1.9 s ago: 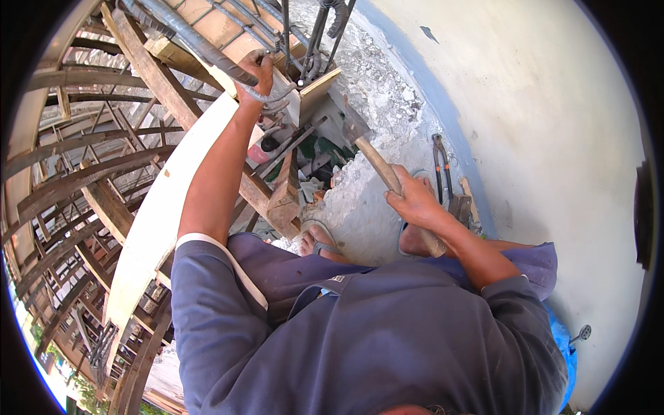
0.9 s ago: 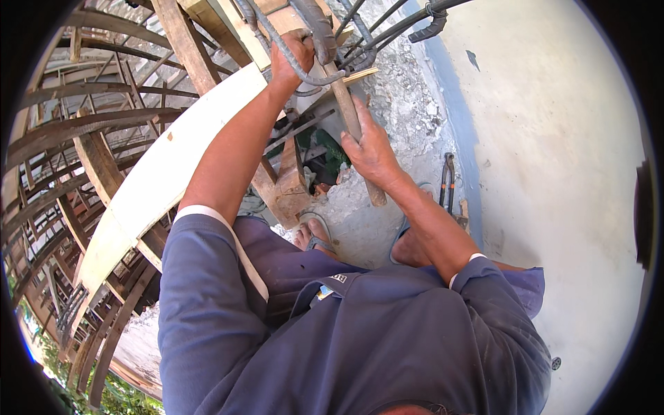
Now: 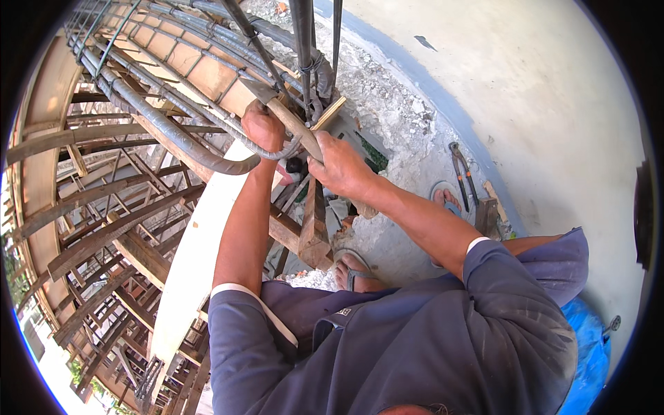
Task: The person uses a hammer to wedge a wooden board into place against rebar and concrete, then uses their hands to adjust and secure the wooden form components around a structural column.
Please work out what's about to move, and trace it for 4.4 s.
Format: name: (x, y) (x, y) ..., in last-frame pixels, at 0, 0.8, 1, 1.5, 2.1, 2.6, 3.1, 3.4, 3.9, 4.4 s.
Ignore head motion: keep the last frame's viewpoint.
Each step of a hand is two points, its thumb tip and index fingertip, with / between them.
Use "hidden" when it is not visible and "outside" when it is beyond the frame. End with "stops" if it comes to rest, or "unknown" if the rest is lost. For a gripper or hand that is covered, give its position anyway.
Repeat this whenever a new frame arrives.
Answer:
wooden-handled hammer: (302, 135) (299, 137) (298, 135) (294, 131) (296, 136) (298, 140) (284, 141) (290, 141) (299, 154) (327, 148)
left hand: (278, 104)/(270, 99) (273, 100)/(274, 103) (276, 99)/(278, 102) (274, 98)/(273, 101) (265, 104)/(268, 106) (270, 129)/(269, 120) (251, 118)/(252, 104) (240, 114)/(250, 98) (238, 114)/(250, 100) (252, 109)/(267, 100)
right hand: (311, 159)/(316, 139) (308, 161)/(317, 146) (312, 161)/(319, 144) (310, 158)/(318, 143) (310, 162)/(318, 146) (313, 165)/(321, 148) (307, 165)/(315, 145) (308, 167)/(315, 150) (318, 181)/(325, 164) (335, 169)/(338, 150)

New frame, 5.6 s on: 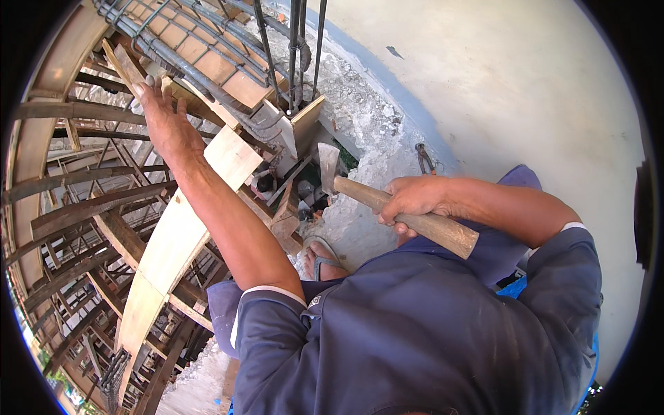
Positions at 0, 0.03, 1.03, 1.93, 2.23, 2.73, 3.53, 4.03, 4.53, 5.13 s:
wooden-handled hammer: (386, 204) (391, 206) (370, 170) (361, 165) (359, 162) (360, 158) (361, 156) (365, 157) (369, 156) (373, 158)
left hand: (141, 89)/(152, 82) (138, 85)/(148, 77) (179, 64)/(158, 86) (177, 73)/(183, 74) (201, 67)/(227, 67) (196, 66)/(224, 74) (194, 72)/(215, 78) (206, 69)/(213, 82) (194, 64)/(222, 73) (202, 53)/(220, 69)
right hand: (384, 221)/(384, 218) (390, 224)/(389, 222) (351, 164)/(353, 167) (347, 173)/(349, 174) (346, 167)/(348, 170) (347, 163)/(348, 163) (346, 160)/(348, 161) (349, 158)/(350, 161) (352, 157)/(354, 157) (355, 157)/(357, 160)

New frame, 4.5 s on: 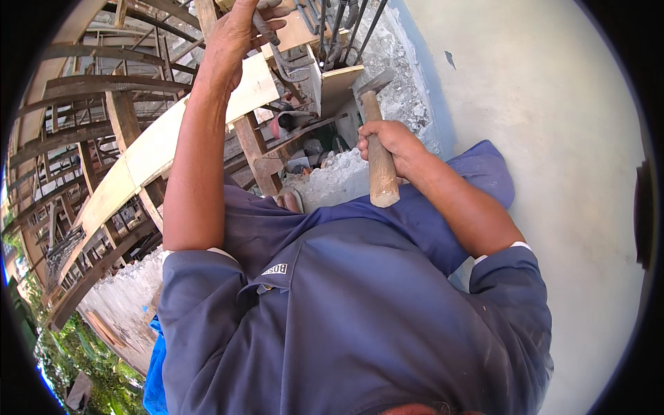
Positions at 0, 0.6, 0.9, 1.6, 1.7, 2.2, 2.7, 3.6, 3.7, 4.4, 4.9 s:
wooden-handled hammer: (377, 138) (380, 142) (381, 142) (385, 135) (385, 136) (388, 138) (387, 137) (387, 136) (387, 136) (388, 130) (392, 136)
left hand: outside/(276, 3) outside outside/(281, 3) outside outside outside outside outside/(292, 4) outside/(292, 5) outside/(288, 7) outside
right hand: (361, 131)/(362, 133) (364, 133)/(365, 136) (364, 134)/(365, 136) (370, 124)/(371, 129) (369, 124)/(370, 129) (372, 126)/(371, 127) (371, 127)/(371, 128) (371, 125)/(370, 128) (371, 125)/(371, 127) (371, 115)/(371, 117) (373, 119)/(373, 119)

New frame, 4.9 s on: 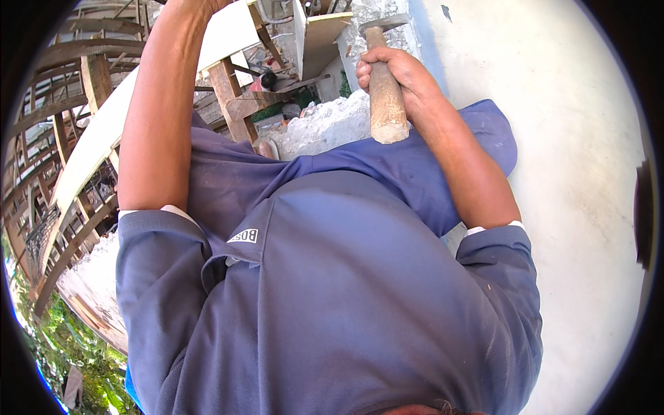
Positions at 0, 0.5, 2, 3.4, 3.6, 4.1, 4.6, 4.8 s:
wooden-handled hammer: (383, 75) (386, 79) (385, 90) (391, 94) (390, 94) (391, 93) (386, 93) (384, 93)
right hand: (363, 55)/(363, 57) (368, 60)/(365, 61) (368, 74)/(367, 76) (371, 80)/(367, 81) (370, 81)/(366, 82) (372, 79)/(367, 81) (369, 81)/(364, 83) (367, 78)/(365, 82)

